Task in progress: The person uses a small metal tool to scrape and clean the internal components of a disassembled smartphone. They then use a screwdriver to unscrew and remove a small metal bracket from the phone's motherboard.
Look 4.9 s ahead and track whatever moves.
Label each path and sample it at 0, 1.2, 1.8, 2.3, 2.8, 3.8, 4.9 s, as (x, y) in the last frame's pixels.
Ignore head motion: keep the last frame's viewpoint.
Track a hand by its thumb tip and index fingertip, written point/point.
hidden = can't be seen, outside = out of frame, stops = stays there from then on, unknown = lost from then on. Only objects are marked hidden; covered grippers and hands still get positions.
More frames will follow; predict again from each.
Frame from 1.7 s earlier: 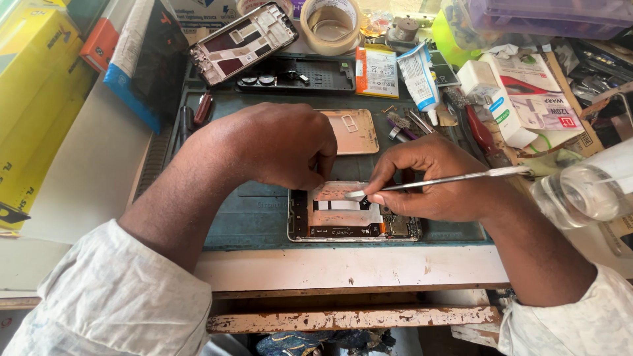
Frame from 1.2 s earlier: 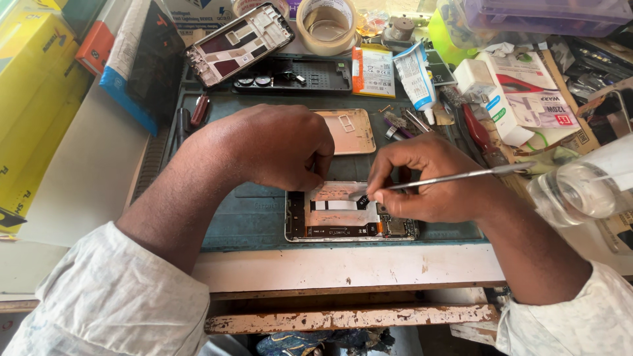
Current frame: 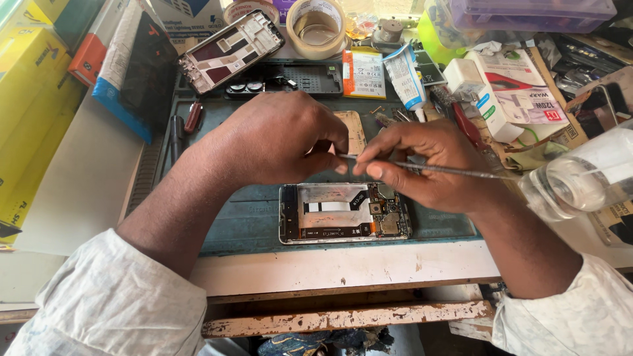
thin metal scraper tool: (430, 168) (445, 180) (461, 198) stops
left hand: (336, 162)/(334, 153) (342, 230)/(343, 174) (338, 253)/(349, 181) (357, 215)/(365, 161) outside outside (266, 289)/(270, 288)
right hand: (373, 174)/(366, 165) (407, 177)/(448, 186) (415, 182)/(456, 175) (409, 158)/(424, 147) (428, 186)/(439, 174) (418, 162)/(433, 151) outside

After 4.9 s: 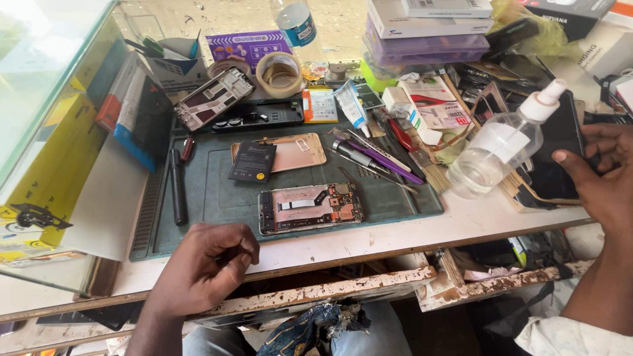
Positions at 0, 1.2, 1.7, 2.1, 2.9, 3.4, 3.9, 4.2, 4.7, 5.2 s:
gray precision screwdriver: (356, 156) (356, 156) (356, 156) (334, 146) (316, 97) (314, 107) (314, 121) (314, 129) (311, 136) (294, 136)
left hand: (241, 261)/(245, 262) (253, 241)/(259, 243) (267, 222)/(269, 220) (288, 162)/(288, 160) (318, 228)/(315, 186) (312, 227)/(307, 184) (304, 227)/(306, 186) (301, 218)/(306, 187) (301, 215)/(306, 185) (307, 205)/(299, 184)
right hand: (558, 154)/(585, 143) (316, 187)/(323, 176) (355, 152)/(360, 144) (349, 163)/(352, 153) (349, 133)/(347, 79) (352, 146)/(350, 92) (345, 164)/(346, 113) (346, 168)/(340, 125) (345, 171)/(339, 133) (340, 174)/(334, 128)

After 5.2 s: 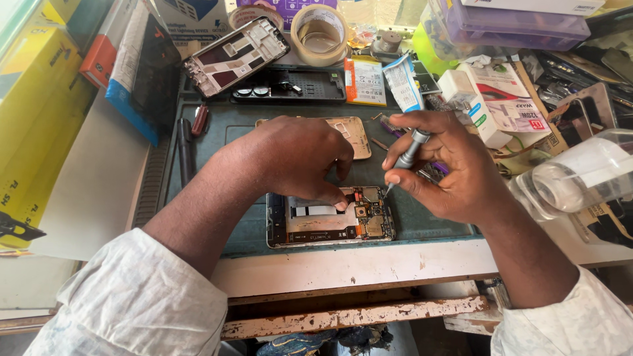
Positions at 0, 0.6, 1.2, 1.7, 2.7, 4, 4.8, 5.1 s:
gray precision screwdriver: (408, 157) (399, 173) (397, 176) (400, 175) (402, 184) (402, 179) (401, 181) (397, 173)
right hand: (390, 180)/(397, 122) (383, 196)/(384, 150) (382, 197)/(381, 157) (386, 193)/(386, 152) (398, 205)/(382, 173) (407, 186)/(380, 152) (420, 180)/(381, 160) (405, 200)/(383, 139)

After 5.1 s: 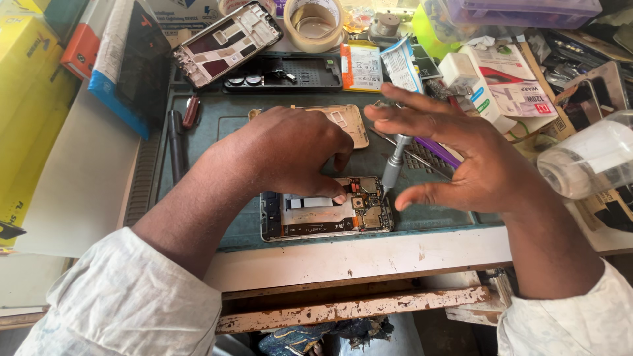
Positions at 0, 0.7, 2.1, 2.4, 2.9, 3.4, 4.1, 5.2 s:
gray precision screwdriver: (395, 163) (394, 166) (398, 165) (399, 166) (406, 138) (405, 145) (408, 145) (405, 138)
right hand: (404, 192)/(378, 127) (387, 191)/(380, 140) (394, 192)/(376, 138) (391, 189)/(376, 136) (386, 156)/(389, 102) (384, 165)/(381, 116) (393, 156)/(378, 106) (390, 159)/(377, 92)

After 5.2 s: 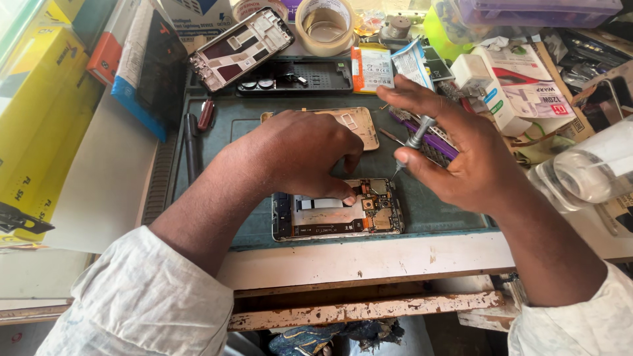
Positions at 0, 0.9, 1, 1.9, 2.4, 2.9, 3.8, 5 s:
right hand: (400, 162)/(387, 97) (407, 160)/(388, 106) (414, 158)/(388, 106) (402, 163)/(392, 103) (403, 161)/(392, 102) (399, 164)/(394, 100) (402, 168)/(395, 103) (396, 169)/(393, 105)

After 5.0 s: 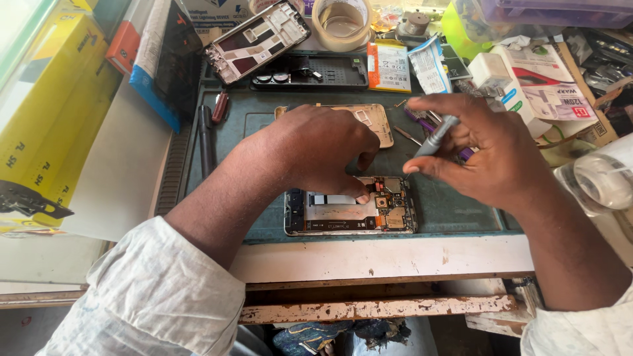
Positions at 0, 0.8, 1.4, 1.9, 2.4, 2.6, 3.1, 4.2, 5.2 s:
gray precision screwdriver: (432, 143) (431, 143) (420, 148) (415, 179) (407, 194) (412, 192) (422, 193) (409, 185) (401, 182)
left hand: (360, 203)/(353, 172) (360, 204)/(355, 172) (360, 196)/(353, 172) (346, 176)/(343, 171) (347, 175)/(344, 170) (347, 177)/(345, 170) (347, 177)/(346, 171) (348, 180)/(344, 173) (351, 182)/(345, 174)
right hand: (413, 168)/(413, 102) (415, 165)/(414, 104) (404, 167)/(410, 106) (398, 203)/(399, 139) (393, 220)/(385, 165) (399, 213)/(391, 164) (403, 211)/(396, 172) (394, 210)/(395, 159) (403, 203)/(381, 157)

